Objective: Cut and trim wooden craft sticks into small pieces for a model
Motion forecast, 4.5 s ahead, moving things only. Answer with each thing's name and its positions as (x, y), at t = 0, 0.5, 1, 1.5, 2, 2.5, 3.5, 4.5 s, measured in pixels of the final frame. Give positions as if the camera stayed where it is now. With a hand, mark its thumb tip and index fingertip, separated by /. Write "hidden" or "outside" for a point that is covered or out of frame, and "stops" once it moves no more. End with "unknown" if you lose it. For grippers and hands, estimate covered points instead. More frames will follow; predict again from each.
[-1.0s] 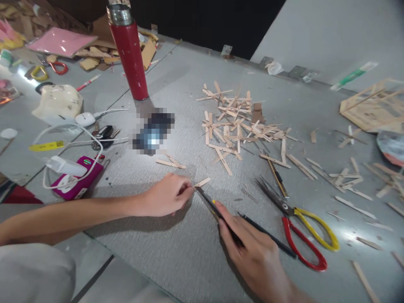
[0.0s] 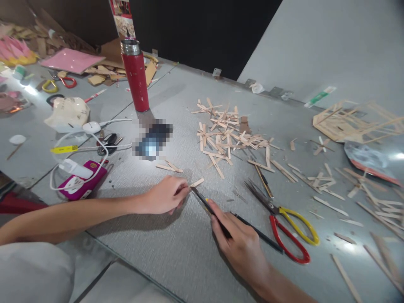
yellow utility knife: (211, 211) (212, 211) (211, 211) (212, 211) (215, 197) (208, 212) (209, 210) (211, 210)
right hand: (216, 219)/(207, 199) (215, 219)/(207, 198) (215, 219)/(207, 197) (214, 219)/(205, 200) (216, 197)/(203, 196) (214, 224)/(203, 200) (212, 216)/(205, 197) (215, 217)/(206, 196)

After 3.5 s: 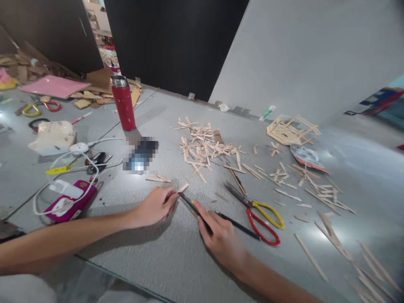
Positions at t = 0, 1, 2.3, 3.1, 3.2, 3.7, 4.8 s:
yellow utility knife: (196, 213) (198, 213) (197, 213) (197, 216) (198, 218) (196, 200) (195, 213)
right hand: (199, 218)/(192, 202) (202, 218)/(192, 201) (201, 221)/(193, 203) (204, 225)/(192, 205) (208, 228)/(192, 210) (205, 204)/(186, 197) (201, 220)/(191, 203)

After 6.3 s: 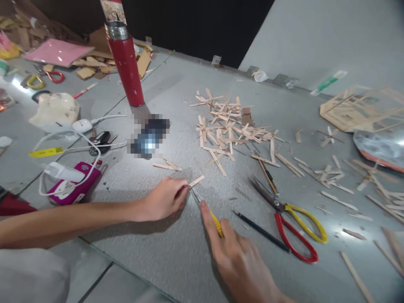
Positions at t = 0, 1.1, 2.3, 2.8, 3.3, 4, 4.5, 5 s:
wooden craft stick with markings: (196, 181) (196, 179) (210, 192) (223, 202) (262, 212) (255, 248) stops
yellow utility knife: (213, 219) (211, 196) (302, 188) stops
large scissors with red and yellow handles: (286, 215) (286, 215) (288, 214) (289, 215) (280, 229) (247, 283) stops
left hand: (189, 189)/(182, 204) (189, 189)/(181, 202) (199, 194)/(194, 207) (203, 203)/(198, 217) (231, 213)/(219, 232) (225, 245)/(212, 275) (230, 248)/(217, 278) (231, 250)/(212, 280)
right hand: (233, 240)/(204, 205) (222, 204)/(200, 192) (302, 216)/(290, 206) (300, 226)/(292, 218) unknown

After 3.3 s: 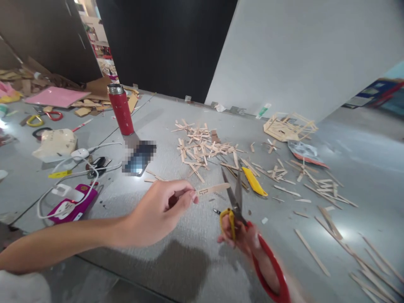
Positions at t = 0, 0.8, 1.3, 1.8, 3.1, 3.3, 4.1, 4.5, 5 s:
wooden craft stick with markings: (212, 189) (214, 215) (214, 217) (214, 217) (213, 217) (212, 217) (215, 217) (216, 220) (214, 221)
large scissors with red and yellow handles: (243, 213) (208, 233) (208, 234) stops
left hand: (195, 192)/(193, 210) (197, 218)/(191, 241) (201, 220)/(196, 244) (201, 221)/(192, 244) (199, 223)/(184, 242) (200, 224)/(183, 240) (202, 220)/(195, 244) (203, 226)/(194, 248) (201, 227)/(193, 250)

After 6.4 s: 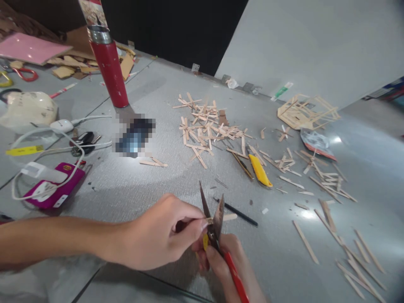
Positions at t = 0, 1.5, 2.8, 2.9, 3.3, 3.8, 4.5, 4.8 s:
wooden craft stick with markings: (220, 218) (224, 208) (220, 212) (218, 203) (198, 189) (186, 192) stops
large scissors with red and yellow handles: (216, 242) (275, 227) (260, 223) (265, 223) (267, 215) (277, 199) (272, 198) (272, 198)
slim gold craft knife: (243, 166) (243, 166) (243, 166) (243, 166) (243, 166) (243, 166) (220, 168) (194, 188)
left hand: (206, 228)/(184, 250) (210, 210)/(211, 221) (211, 211)/(208, 222) (207, 204)/(205, 214) (186, 185)/(185, 196) (182, 190)/(173, 200) stops
right hand: (207, 242)/(197, 256) (238, 217)/(218, 219) (236, 208)/(221, 223) (245, 211)/(227, 223) (245, 209)/(255, 223) (274, 198)/(285, 205) (223, 177)/(217, 173) (212, 202)/(193, 191)

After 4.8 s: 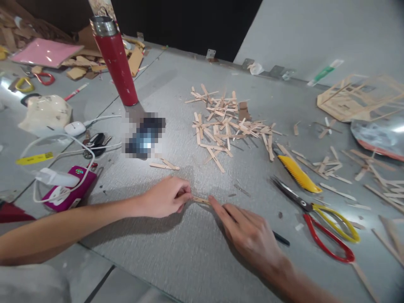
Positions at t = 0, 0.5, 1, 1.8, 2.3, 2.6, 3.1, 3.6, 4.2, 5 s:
wooden craft stick with markings: (200, 200) (202, 200) (201, 200) (199, 199) (200, 198) (200, 196) (199, 196) (199, 197) (199, 197) (204, 172)
slim gold craft knife: (211, 205) (211, 203) (211, 203) (207, 202) (209, 207) (216, 203) (208, 197) (207, 200) (208, 201) (256, 190)
left hand: (194, 195)/(184, 206) (194, 194)/(184, 206) (194, 196)/(184, 206) (192, 195)/(183, 205) (196, 196)/(184, 207) (193, 195)/(183, 204) (194, 194)/(185, 204) (195, 193)/(185, 204) (197, 193)/(184, 204) (204, 187)/(196, 190)
right hand: (231, 215)/(208, 199) (231, 215)/(212, 201) (235, 210)/(212, 201) (234, 211)/(209, 200) (224, 210)/(212, 199) (231, 215)/(222, 204) (223, 210)/(209, 197) (221, 209)/(208, 197) (220, 210)/(207, 196) (330, 216)/(329, 228)

